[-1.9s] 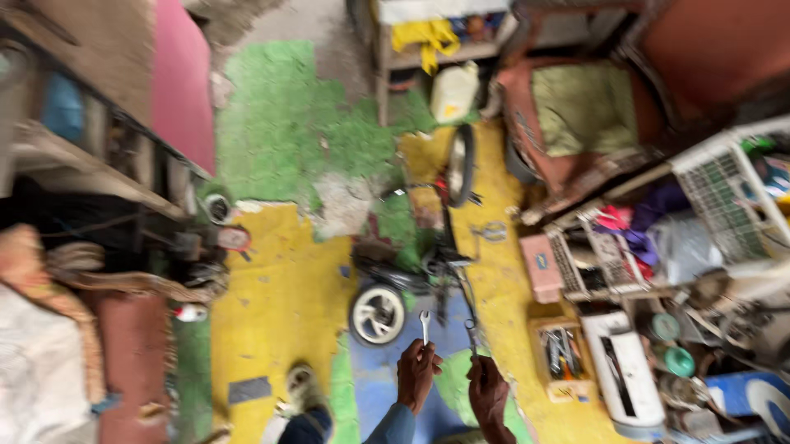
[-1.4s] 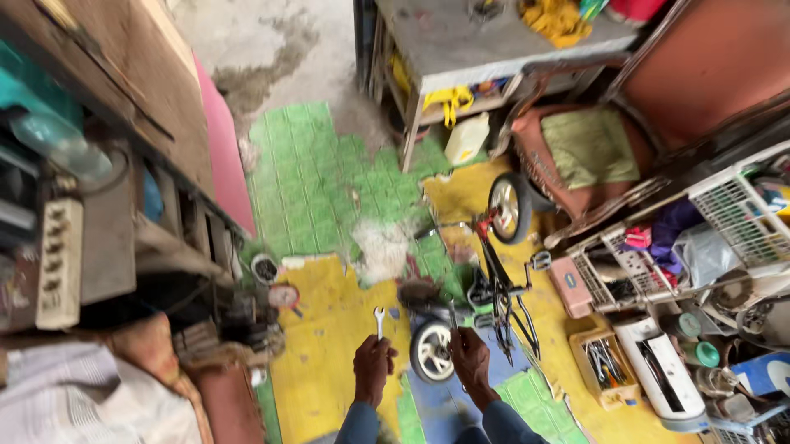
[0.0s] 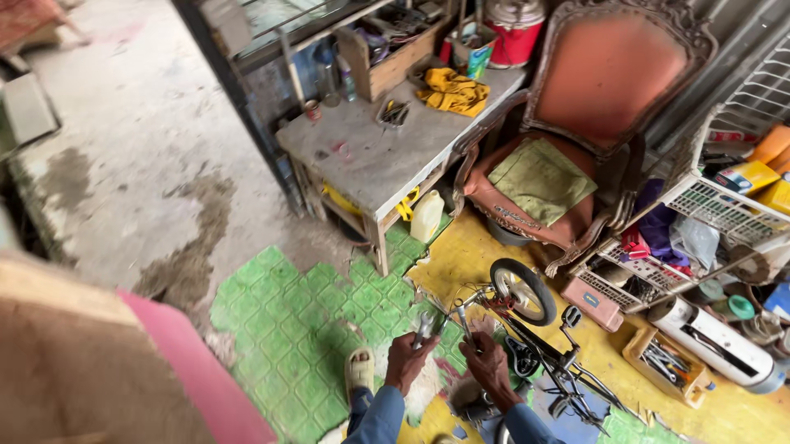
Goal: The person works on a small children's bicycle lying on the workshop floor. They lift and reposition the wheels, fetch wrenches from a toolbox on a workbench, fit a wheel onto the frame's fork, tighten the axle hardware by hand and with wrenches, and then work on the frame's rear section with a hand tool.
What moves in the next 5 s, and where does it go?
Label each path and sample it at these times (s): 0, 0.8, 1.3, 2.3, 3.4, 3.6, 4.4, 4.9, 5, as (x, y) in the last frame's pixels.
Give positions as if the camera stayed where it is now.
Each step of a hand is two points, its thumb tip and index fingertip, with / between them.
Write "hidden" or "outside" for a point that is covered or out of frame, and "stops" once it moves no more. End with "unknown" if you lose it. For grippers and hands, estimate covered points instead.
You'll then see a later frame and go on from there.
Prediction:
silver open-end combination wrench: (420, 335) (398, 219) (394, 206) (384, 120) (418, 111) (416, 114) (409, 118) (418, 109) (423, 107)
long double ring wrench: (469, 335) (414, 246) (394, 209) (384, 127) (420, 117) (418, 120) (412, 124) (420, 114) (424, 112)
crumpled yellow cloth: (453, 91) (453, 91) (453, 91) (453, 91) (444, 72) (437, 60) stops
left hand: (444, 329)/(434, 344) (425, 215)/(414, 230) (404, 192)/(409, 205) (398, 106)/(393, 118) (429, 102)/(428, 115) (426, 106)/(425, 118) (419, 111)/(417, 123) (431, 99)/(428, 112) (434, 98)/(432, 109)
right hand: (453, 332)/(462, 330) (411, 233)/(412, 230) (395, 207)/(403, 201) (407, 78)/(424, 62) (441, 93)/(442, 84) (442, 64)/(447, 60) (429, 63)/(426, 69) stops

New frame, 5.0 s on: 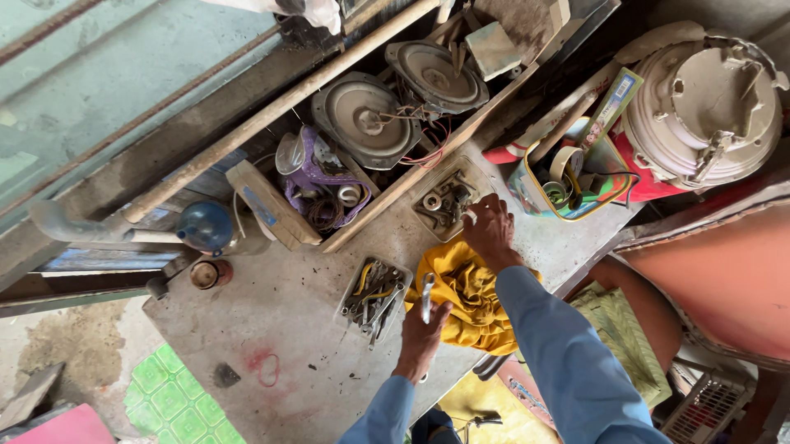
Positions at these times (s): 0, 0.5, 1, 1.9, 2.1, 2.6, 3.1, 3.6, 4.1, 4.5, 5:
silver open-end combination wrench: (426, 306) (441, 307) (442, 312) (432, 299) (435, 317) (435, 296) (427, 302) (429, 303) (427, 293) stops
long double ring wrench: (426, 326) (440, 321) (441, 324) (438, 316) (441, 317) (444, 294) (435, 297) (435, 298) (432, 285) stops
handful of small metal nuts and washers: (449, 202) (449, 202) (449, 202) (449, 202) (449, 202) (437, 291) (421, 295) (421, 300) (419, 291) stops
left hand: (452, 299)/(443, 307) (458, 297)/(450, 306) (457, 302)/(450, 302) (443, 282)/(451, 295) (432, 283)/(445, 293) (418, 260)/(444, 265) (421, 265)/(444, 276) (421, 272)/(441, 276) (407, 258)/(439, 263) stops
right hand: (456, 208)/(460, 197) (447, 215)/(450, 210) (473, 199)/(476, 190) (454, 214)/(459, 210) (454, 218)/(459, 213) (438, 288)/(436, 285) (435, 204)/(441, 196) (439, 199)/(443, 193) (443, 221)/(435, 226) (451, 217)/(450, 218) (437, 215)/(442, 222)

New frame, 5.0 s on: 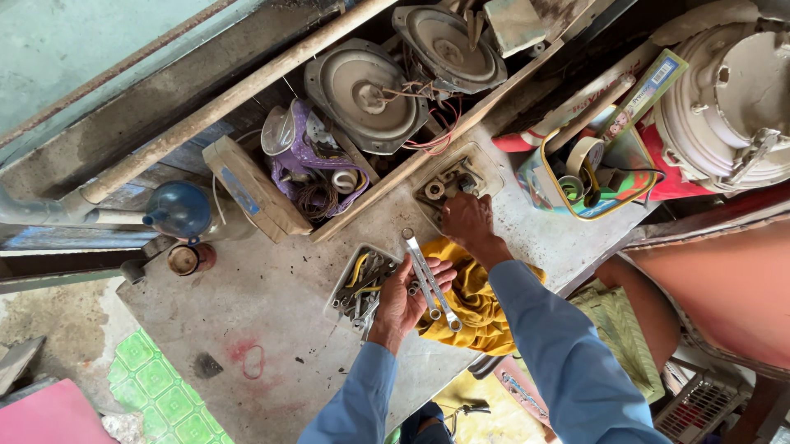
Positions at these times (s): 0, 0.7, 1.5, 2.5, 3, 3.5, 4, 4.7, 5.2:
right hand: (439, 205)/(444, 212) (447, 248)/(442, 241) (452, 191)/(457, 194) (459, 198)/(482, 189) (465, 193)/(479, 188) (425, 266)/(424, 265) (455, 206)/(448, 199) (436, 219)/(440, 208) (451, 199)/(452, 200)

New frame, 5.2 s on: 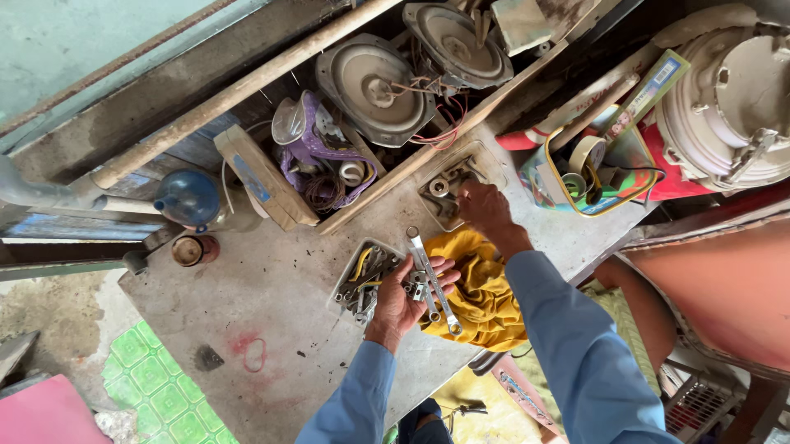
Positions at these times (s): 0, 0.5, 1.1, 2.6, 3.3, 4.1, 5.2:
silver open-end combination wrench: (426, 289) (421, 289) (419, 291) outside outside outside outside
long double ring wrench: (433, 280) (429, 281) (426, 281) outside outside outside outside
handful of small metal nuts and washers: (415, 287) (411, 288) (407, 288) outside outside outside outside
left hand: (408, 248)/(446, 255) (403, 248)/(443, 253) (400, 247)/(441, 250) (363, 413)/(411, 429) outside outside outside
right hand: (454, 196)/(455, 197) (445, 211)/(445, 208) (440, 199)/(438, 199) outside outside outside outside

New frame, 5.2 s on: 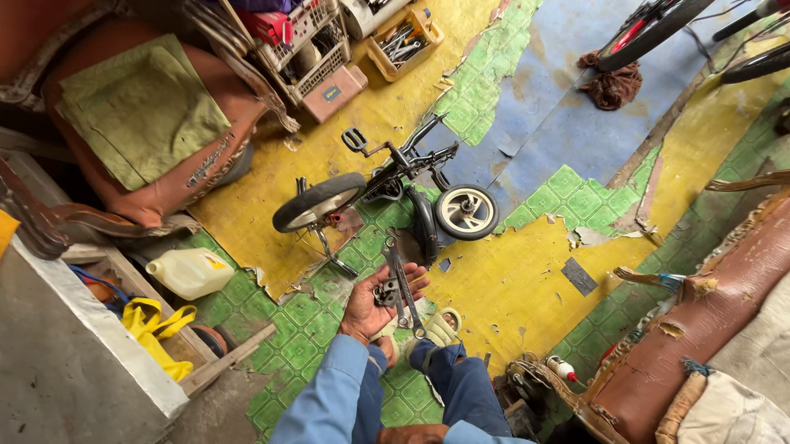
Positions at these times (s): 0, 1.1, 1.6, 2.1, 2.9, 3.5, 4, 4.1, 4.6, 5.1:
silver open-end combination wrench: (396, 296) (381, 263) (398, 237) (395, 225) (387, 233) (378, 246) stops
long double ring wrench: (405, 287) (388, 264) (402, 236) (401, 226) (392, 230) (397, 239) stops
handful of small metal nuts and washers: (386, 294) (374, 265) (393, 238) (392, 229) (384, 231) (380, 249) (382, 248) stops
left hand: (389, 257)/(421, 256) (378, 244)/(399, 246) (401, 215)/(417, 216) (399, 208)/(407, 208) (386, 212)/(396, 216) (382, 230)/(389, 233) (384, 231)/(389, 233) (384, 232)/(389, 233) (390, 233)/(391, 233) (390, 235)/(390, 235)
right hand: outside (420, 297)/(421, 297) (409, 212)/(399, 218) (396, 212)/(393, 208) (391, 222)/(390, 221) (395, 236)/(395, 232) (387, 244)/(387, 237) stops

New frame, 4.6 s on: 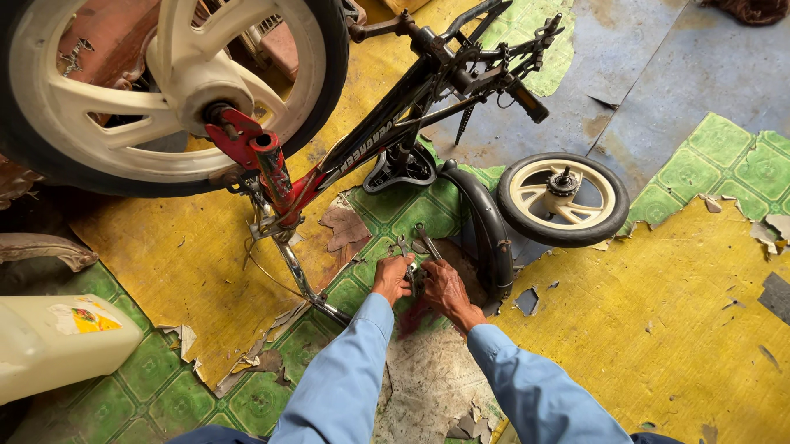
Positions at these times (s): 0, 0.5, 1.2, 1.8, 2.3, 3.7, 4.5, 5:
silver open-end combination wrench: (407, 263) (408, 260) (353, 244) (372, 260) (386, 277) (374, 304) stops
handful of small metal nuts and washers: (413, 274) (416, 278) (408, 278) (412, 279) (408, 280) hidden (392, 300) (392, 300)
small metal axle nut: hidden hidden hidden hidden hidden (410, 245) (358, 175) (260, 132)
left hand: (419, 243)/(421, 247) (420, 248)/(419, 251) (360, 231)/(363, 243) (381, 248)/(384, 255) (396, 273)/(392, 277) (415, 247)/(409, 241) (349, 186)/(345, 174) (244, 160)/(224, 138)
right hand: (421, 272)/(415, 255) (422, 271)/(416, 255) (412, 278)/(405, 257) (397, 323)/(398, 303) (408, 289)/(407, 276) (397, 252)/(396, 243) (381, 176)/(371, 162) (288, 137)/(271, 127)

